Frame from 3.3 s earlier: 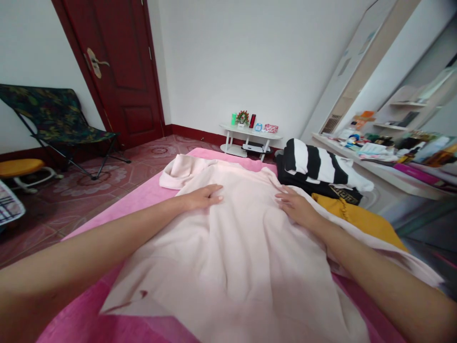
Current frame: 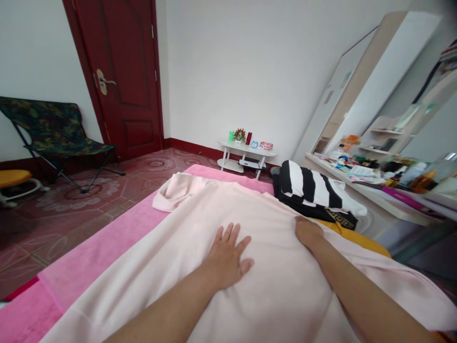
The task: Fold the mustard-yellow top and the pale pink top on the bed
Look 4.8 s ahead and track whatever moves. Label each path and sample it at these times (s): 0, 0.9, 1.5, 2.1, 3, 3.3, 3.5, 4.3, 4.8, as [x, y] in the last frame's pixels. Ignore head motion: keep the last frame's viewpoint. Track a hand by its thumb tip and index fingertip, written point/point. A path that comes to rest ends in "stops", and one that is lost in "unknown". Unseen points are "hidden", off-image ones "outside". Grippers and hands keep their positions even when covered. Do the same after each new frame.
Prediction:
pale pink long-sleeved top: [246, 252] [246, 265] [246, 265] [249, 273] [238, 274] [241, 277] [242, 273] [238, 279] [241, 283]
right hand: [299, 223]/[296, 218] [247, 206]/[253, 199] [363, 301]/[350, 288] [417, 292]/[433, 304] [294, 283]/[286, 269] [401, 212]/[403, 209] [376, 227]/[374, 223] [344, 269]/[343, 272] outside

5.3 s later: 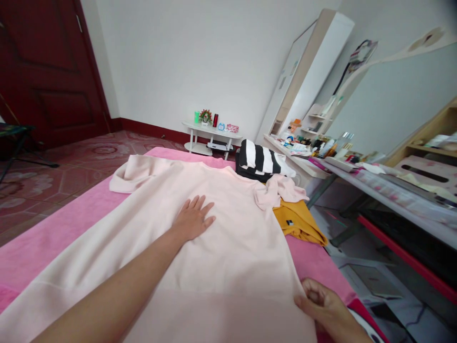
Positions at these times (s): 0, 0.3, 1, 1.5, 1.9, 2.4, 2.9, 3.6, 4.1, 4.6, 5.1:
pale pink long-sleeved top: [207, 238] [204, 230] [204, 230] [201, 220] stops
right hand: [296, 292]/[304, 301] [270, 267]/[267, 246] [211, 199]/[211, 192] [212, 199]/[213, 192] [213, 199]/[213, 193] [213, 199]/[213, 192] [212, 199]/[212, 191] [226, 182]/[226, 176] [220, 179]/[224, 174] [220, 197]/[225, 186] [212, 209]/[215, 196]

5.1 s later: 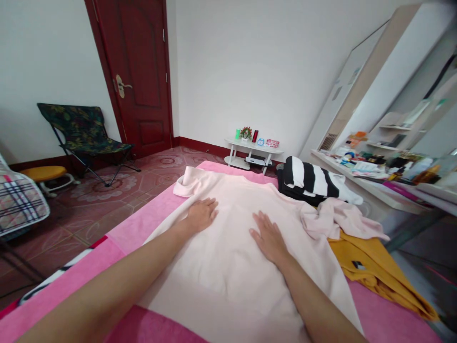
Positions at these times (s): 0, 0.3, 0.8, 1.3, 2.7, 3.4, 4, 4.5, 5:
pale pink long-sleeved top: [236, 243] [236, 243] [236, 244] [237, 239] [239, 245] [269, 251] [264, 249] [267, 242] [259, 234]
left hand: [219, 212]/[218, 206] [219, 210]/[220, 203] [194, 185]/[190, 179] [200, 161]/[199, 163] [166, 242]/[174, 235] [236, 288]/[241, 284] [243, 218]/[242, 205] [245, 220]/[239, 207] [242, 209]/[237, 198]
right hand: [256, 227]/[259, 214] [253, 230]/[255, 218] [255, 229]/[255, 219] [255, 229]/[255, 220] [255, 192]/[250, 190] [287, 195]/[280, 193] [283, 226]/[284, 207] [274, 195]/[273, 194] [255, 187]/[259, 187]

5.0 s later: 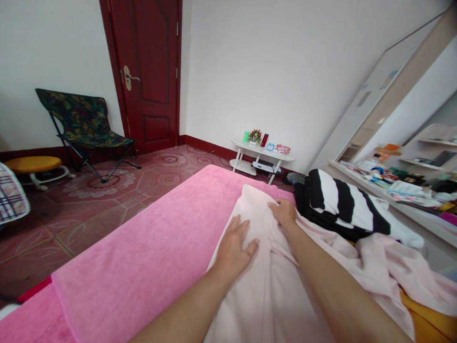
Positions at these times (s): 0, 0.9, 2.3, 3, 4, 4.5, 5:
pale pink long-sleeved top: [271, 267] [271, 258] outside outside outside outside outside
left hand: [256, 243]/[248, 222] [258, 249]/[252, 233] outside/[245, 329] outside outside outside unknown
right hand: [270, 204]/[274, 203] [251, 192]/[258, 182] outside outside [217, 263]/[218, 241] unknown

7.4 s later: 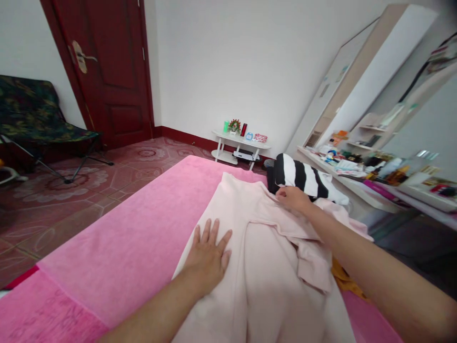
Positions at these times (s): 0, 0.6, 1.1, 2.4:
pale pink long-sleeved top: [263, 262] [262, 268] [264, 280] [261, 288]
left hand: [230, 251]/[231, 231] [229, 252]/[231, 233] [229, 253]/[231, 234] [221, 237]/[220, 221]
right hand: [279, 198]/[278, 199] [324, 255]/[324, 254] [312, 282]/[304, 289] [269, 192]/[268, 186]

